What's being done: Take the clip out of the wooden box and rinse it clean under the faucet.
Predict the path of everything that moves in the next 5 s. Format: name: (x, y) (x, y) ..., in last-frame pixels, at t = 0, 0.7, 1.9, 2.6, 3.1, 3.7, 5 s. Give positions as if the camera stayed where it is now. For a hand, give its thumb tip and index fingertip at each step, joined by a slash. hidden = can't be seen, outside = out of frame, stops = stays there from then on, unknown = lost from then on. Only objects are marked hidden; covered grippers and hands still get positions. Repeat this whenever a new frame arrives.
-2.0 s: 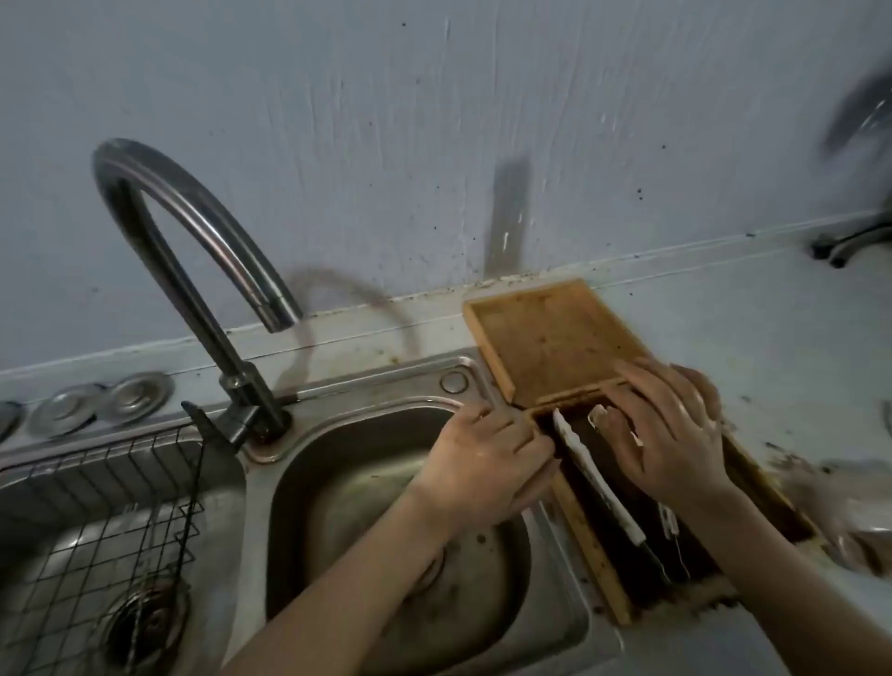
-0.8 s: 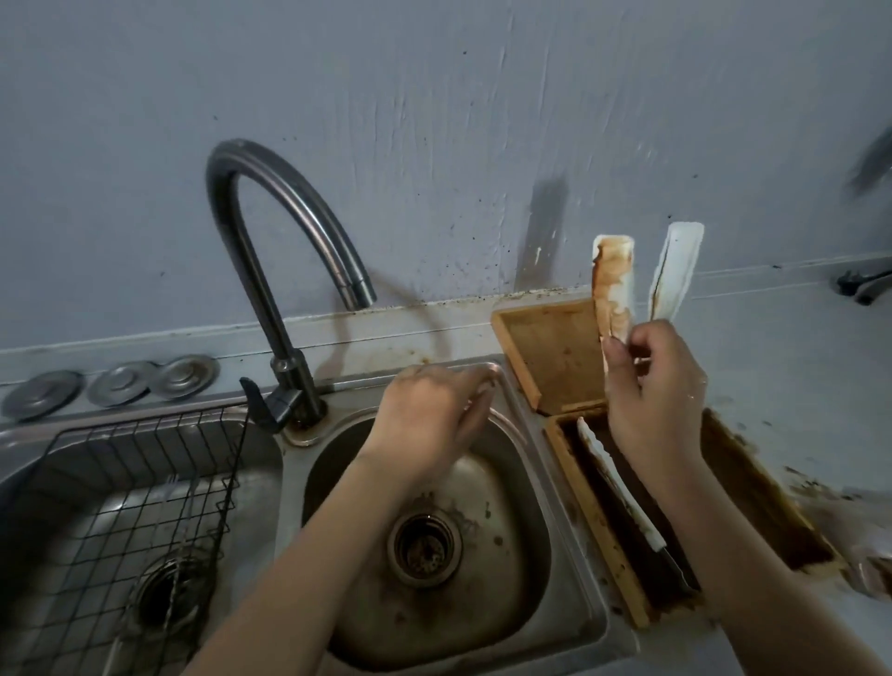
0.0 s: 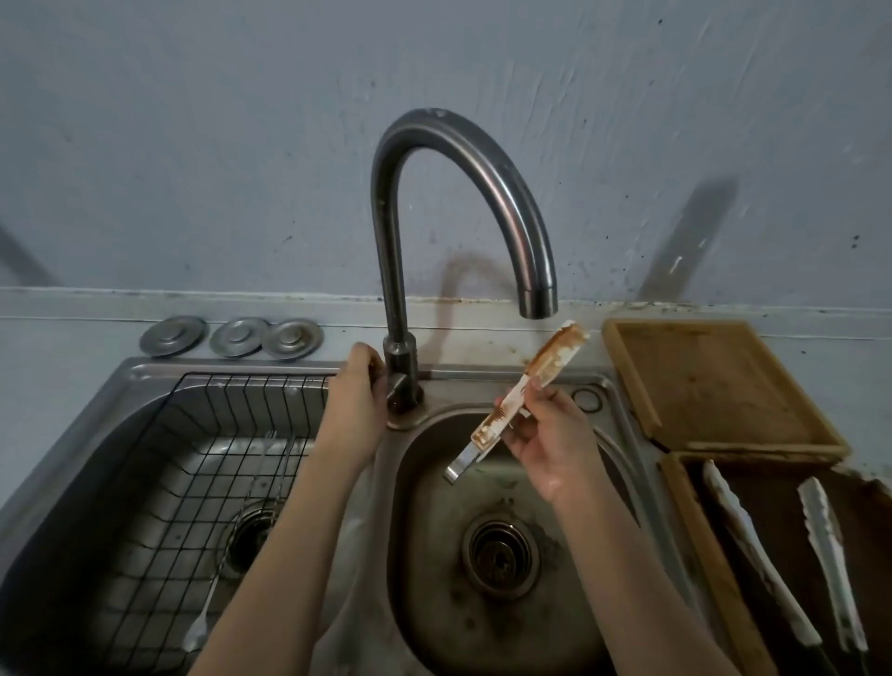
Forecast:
white plastic tongs: (513, 401) (529, 407) (539, 411) (542, 416) (516, 424) (517, 431) (511, 466)
left hand: (382, 374)/(382, 372) (371, 384)/(373, 379) (366, 394)/(367, 387) (490, 450)/(496, 472) (475, 456)/(478, 482) (492, 472)/(494, 490) (498, 449)/(527, 480)
right hand: (522, 383)/(517, 386) (540, 388)/(534, 386) (547, 399)/(540, 394) (548, 407)/(541, 402) (486, 441)/(488, 425) (513, 436)/(497, 426) (527, 440)/(547, 481)

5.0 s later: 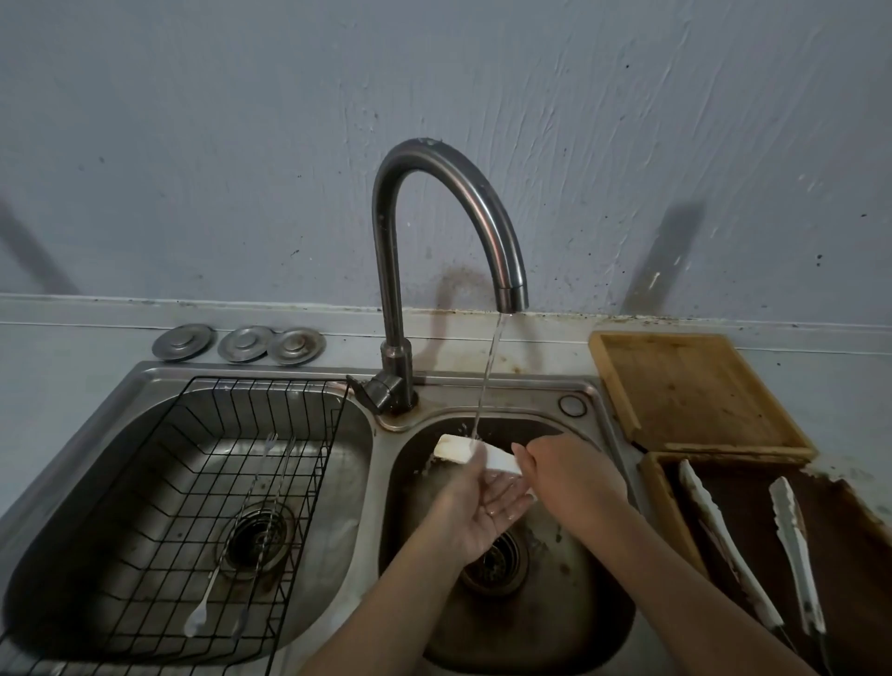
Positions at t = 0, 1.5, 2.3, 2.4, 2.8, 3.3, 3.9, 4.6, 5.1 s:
white plastic tongs: (498, 460) (555, 430) (567, 448) (568, 451) (559, 453) (539, 452) (553, 455) (553, 453) (513, 446)
left hand: (486, 444)/(512, 473) (463, 407)/(477, 426) (485, 453)/(481, 456) (503, 459)/(478, 463) (473, 433)/(493, 428) (473, 438)/(474, 426) (484, 456)/(483, 446) (467, 429)/(484, 428) (473, 439)/(447, 423)
right hand: (512, 435)/(531, 473) (575, 414)/(587, 419) (587, 447)/(601, 452) (587, 447)/(597, 452) (575, 450)/(575, 462) (556, 447)/(552, 460) (576, 453)/(577, 460) (593, 456)/(594, 453) (522, 460)/(547, 458)

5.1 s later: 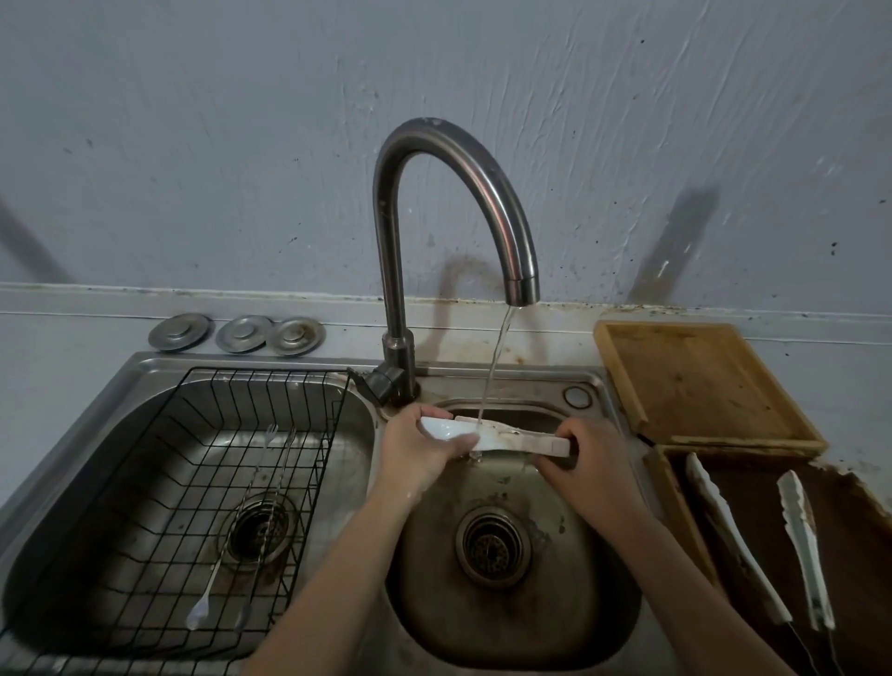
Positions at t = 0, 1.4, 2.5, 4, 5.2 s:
white plastic tongs: (519, 440) (492, 417) (489, 417) (497, 426) (487, 422)
left hand: (477, 433)/(451, 417) (418, 409)/(436, 409) (420, 380)/(428, 366) (436, 409)/(441, 413) (435, 422)/(458, 421)
right hand: (527, 454)/(553, 453) (509, 418)/(508, 449) (517, 431)/(513, 432) (495, 455)/(510, 401) (505, 403)/(503, 395)

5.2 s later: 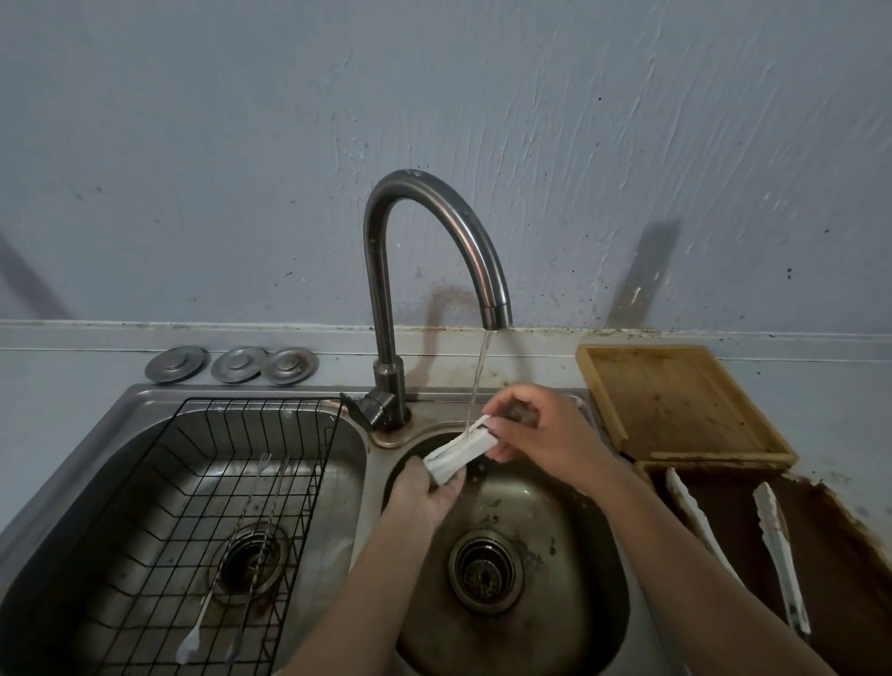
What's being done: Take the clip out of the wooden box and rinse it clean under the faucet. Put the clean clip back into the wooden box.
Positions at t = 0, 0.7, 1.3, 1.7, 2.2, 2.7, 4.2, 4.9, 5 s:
white plastic tongs: (474, 442) (469, 443) (470, 469) (475, 467) (495, 473) (470, 482) (663, 404) (654, 409) (654, 409)
metal faucet lever: (361, 410) (361, 410) (361, 410) (363, 408) (368, 388) (369, 389) (365, 404) stops
left hand: (426, 444)/(447, 442) (441, 463)/(459, 463) (391, 426)/(390, 430) (364, 408)/(358, 405) (373, 402)/(362, 391) (373, 404)/(362, 392) (602, 457)/(628, 413) (613, 513)/(670, 498) (614, 528)/(676, 514)
right hand: (489, 421)/(487, 414) (479, 392)/(469, 390) (471, 433)/(457, 489) (480, 417)/(458, 467) (487, 438)/(479, 481) (464, 480)/(489, 487) (646, 411)/(685, 384) (704, 497)/(703, 488) (712, 528)/(713, 523)

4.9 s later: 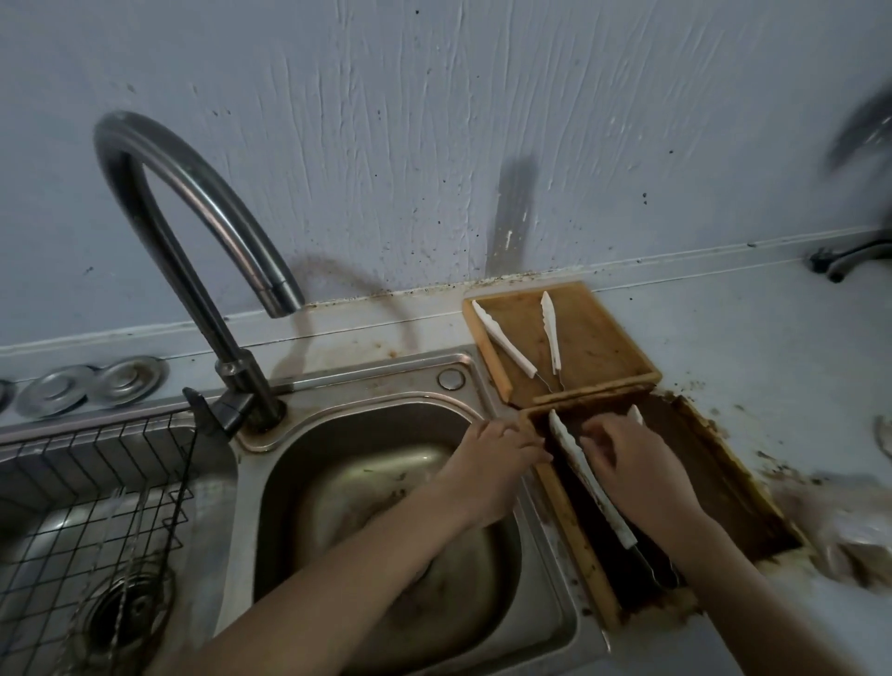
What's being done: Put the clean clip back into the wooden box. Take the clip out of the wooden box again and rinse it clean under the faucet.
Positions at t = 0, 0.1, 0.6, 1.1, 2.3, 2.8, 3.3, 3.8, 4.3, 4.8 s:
white plastic tongs: (616, 505) (616, 505) (630, 506) (510, 452) (354, 396) stops
left hand: (499, 471)/(551, 443) (502, 485)/(557, 457) (479, 506)/(525, 467) (354, 407)/(388, 371) (211, 417)/(201, 409) (209, 423)/(202, 417) (205, 425)/(200, 418) (204, 429)/(200, 422) (208, 422)/(201, 421) (219, 429)/(189, 412)
right hand: (580, 437)/(579, 427) (588, 465)/(589, 459) (605, 497)/(602, 502) (530, 422)/(508, 421) (362, 398)/(362, 400) stops

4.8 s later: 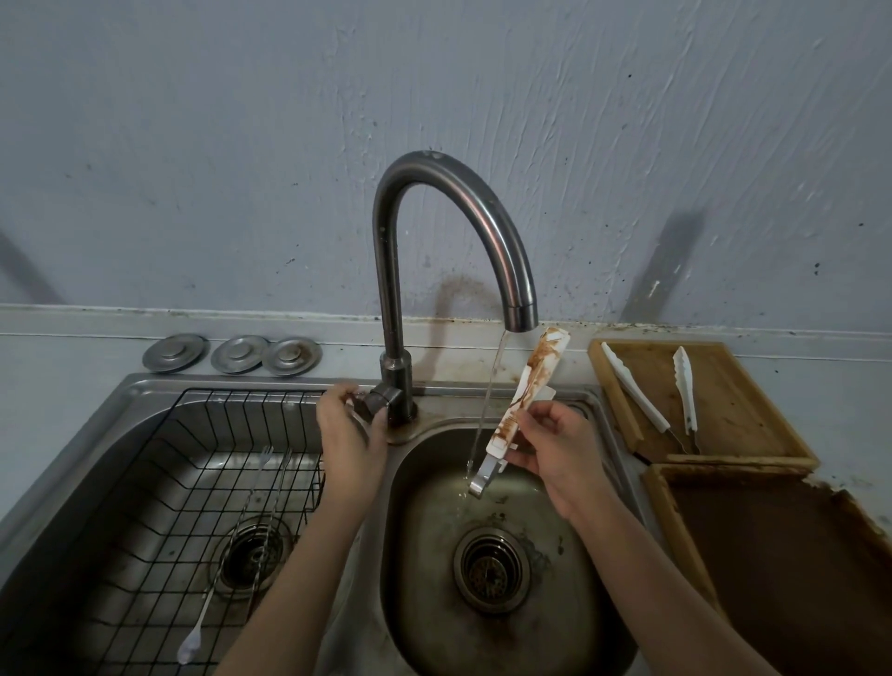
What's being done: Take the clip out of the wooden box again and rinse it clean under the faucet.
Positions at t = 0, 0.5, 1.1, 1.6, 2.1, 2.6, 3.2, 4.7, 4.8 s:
white plastic tongs: (517, 410) (495, 413) (498, 423) (530, 413) (490, 445) (488, 446) (499, 458) (546, 469) (550, 468)
left hand: (380, 414)/(359, 393) (473, 466)/(481, 486) (471, 477)/(478, 494) (479, 477)/(488, 480) (502, 451)/(502, 446) (498, 456)/(500, 451) (470, 444)/(500, 464) (472, 460)/(493, 486) (464, 450)/(484, 480)
right hand: (515, 414)/(511, 414) (504, 414)/(489, 412) (482, 439)/(475, 427) (508, 428)/(503, 416) (497, 466)/(491, 466) (500, 471)/(490, 472) (512, 479)/(505, 487) (576, 496)/(552, 490) (576, 496)/(554, 491)

